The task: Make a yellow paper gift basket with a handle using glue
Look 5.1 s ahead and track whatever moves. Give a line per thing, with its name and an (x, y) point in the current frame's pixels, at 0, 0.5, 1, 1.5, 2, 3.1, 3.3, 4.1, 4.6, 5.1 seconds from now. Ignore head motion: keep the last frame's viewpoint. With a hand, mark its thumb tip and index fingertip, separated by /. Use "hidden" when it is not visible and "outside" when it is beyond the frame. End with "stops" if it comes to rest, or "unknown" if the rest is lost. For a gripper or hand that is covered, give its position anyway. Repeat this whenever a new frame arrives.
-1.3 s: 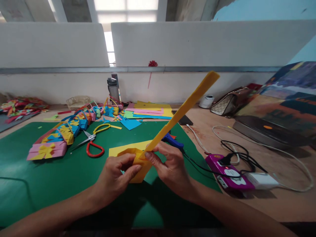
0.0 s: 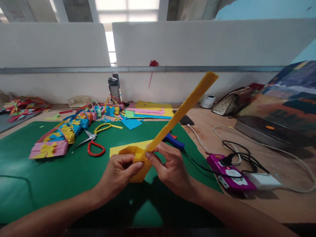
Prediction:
long yellow paper strip: (180, 114) (188, 118) (191, 119) (199, 121) (215, 182) (141, 196) (143, 197) (145, 195) (135, 195) (130, 196)
left hand: (144, 162)/(142, 170) (143, 161)/(142, 170) (144, 162)/(145, 168) (143, 161)/(141, 170) (141, 159)/(137, 169) (139, 153)/(144, 157) (139, 153)/(145, 155) (137, 155)/(143, 148) (140, 154)/(142, 152) (138, 153)/(139, 158)
right hand: (146, 151)/(147, 159) (148, 151)/(146, 158) (149, 151)/(147, 157) (148, 152)/(147, 159) (147, 159)/(141, 161) (147, 162)/(138, 159) (146, 162)/(139, 160) (143, 160)/(136, 156) (142, 163)/(133, 161) (141, 166)/(131, 164)

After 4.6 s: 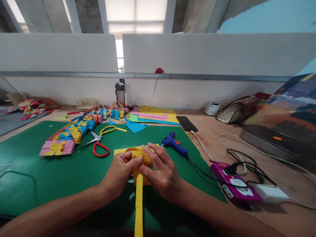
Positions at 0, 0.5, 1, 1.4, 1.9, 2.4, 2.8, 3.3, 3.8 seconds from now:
yellow paper basket: (140, 165) (140, 166) (140, 166) (142, 168) (140, 169) (139, 165) (141, 162) (141, 159) (140, 158)
long yellow paper strip: (139, 197) (135, 198) (133, 198) (135, 196) (134, 197) (140, 196) (144, 192) (146, 187) (146, 186)
left hand: (144, 157)/(147, 156) (143, 156)/(143, 161) (145, 158)/(144, 163) (139, 150)/(147, 154) (142, 153)/(142, 155) (137, 147)/(140, 149) (141, 150)/(145, 156) (145, 155)/(149, 156) (143, 156)/(148, 153)
right hand: (146, 167)/(137, 163) (145, 169)/(135, 166) (144, 169)/(137, 168) (146, 162)/(140, 160) (145, 165)/(137, 163) (145, 166)/(138, 164) (151, 158)/(144, 157) (150, 155)/(145, 155) (147, 157)/(146, 156)

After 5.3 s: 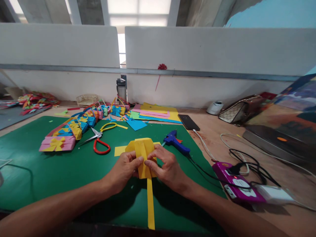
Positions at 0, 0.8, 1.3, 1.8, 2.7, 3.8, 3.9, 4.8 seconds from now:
yellow paper basket: (143, 157) (142, 161) (140, 159) (140, 157) (134, 146) (134, 145) stops
long yellow paper strip: (150, 186) (149, 191) (150, 188) (151, 186) (147, 165) (145, 159) stops
right hand: (146, 159)/(149, 163) (145, 162)/(148, 168) (144, 164)/(147, 166) (146, 162)/(150, 168) (145, 165)/(147, 172) (145, 162)/(146, 166) stops

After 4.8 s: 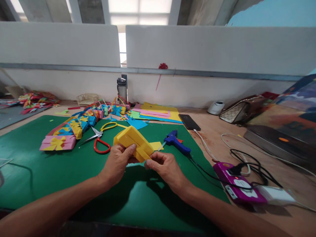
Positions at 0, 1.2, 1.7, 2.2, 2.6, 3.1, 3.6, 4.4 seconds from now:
left hand: (139, 143)/(142, 145) (141, 146)/(143, 148) (133, 136)/(138, 141) (139, 143)/(144, 148) (145, 152)/(147, 155) (144, 151)/(146, 152) (142, 148)/(143, 154) (140, 145)/(141, 151)

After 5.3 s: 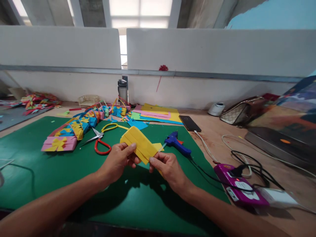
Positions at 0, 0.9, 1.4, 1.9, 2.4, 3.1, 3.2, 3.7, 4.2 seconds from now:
long yellow paper strip: (148, 159) (148, 160) (148, 159) (148, 159) (148, 160) (147, 160) (148, 160) (149, 159) (156, 165)
left hand: (140, 144)/(141, 150) (128, 135)/(136, 138) (126, 136)/(135, 137) (139, 143)/(146, 157) (145, 151)/(145, 168) (150, 168)/(145, 181) (150, 167)/(146, 179) (141, 148)/(138, 161) (142, 160)/(150, 156)

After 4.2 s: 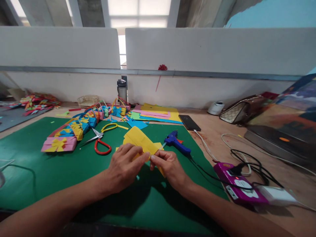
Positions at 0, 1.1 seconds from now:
yellow paper basket: (139, 144) (132, 172)
long yellow paper strip: (156, 165) (150, 174)
left hand: (142, 160)/(149, 156) (139, 157)/(142, 159)
right hand: (150, 156)/(152, 166) (145, 161)/(150, 171)

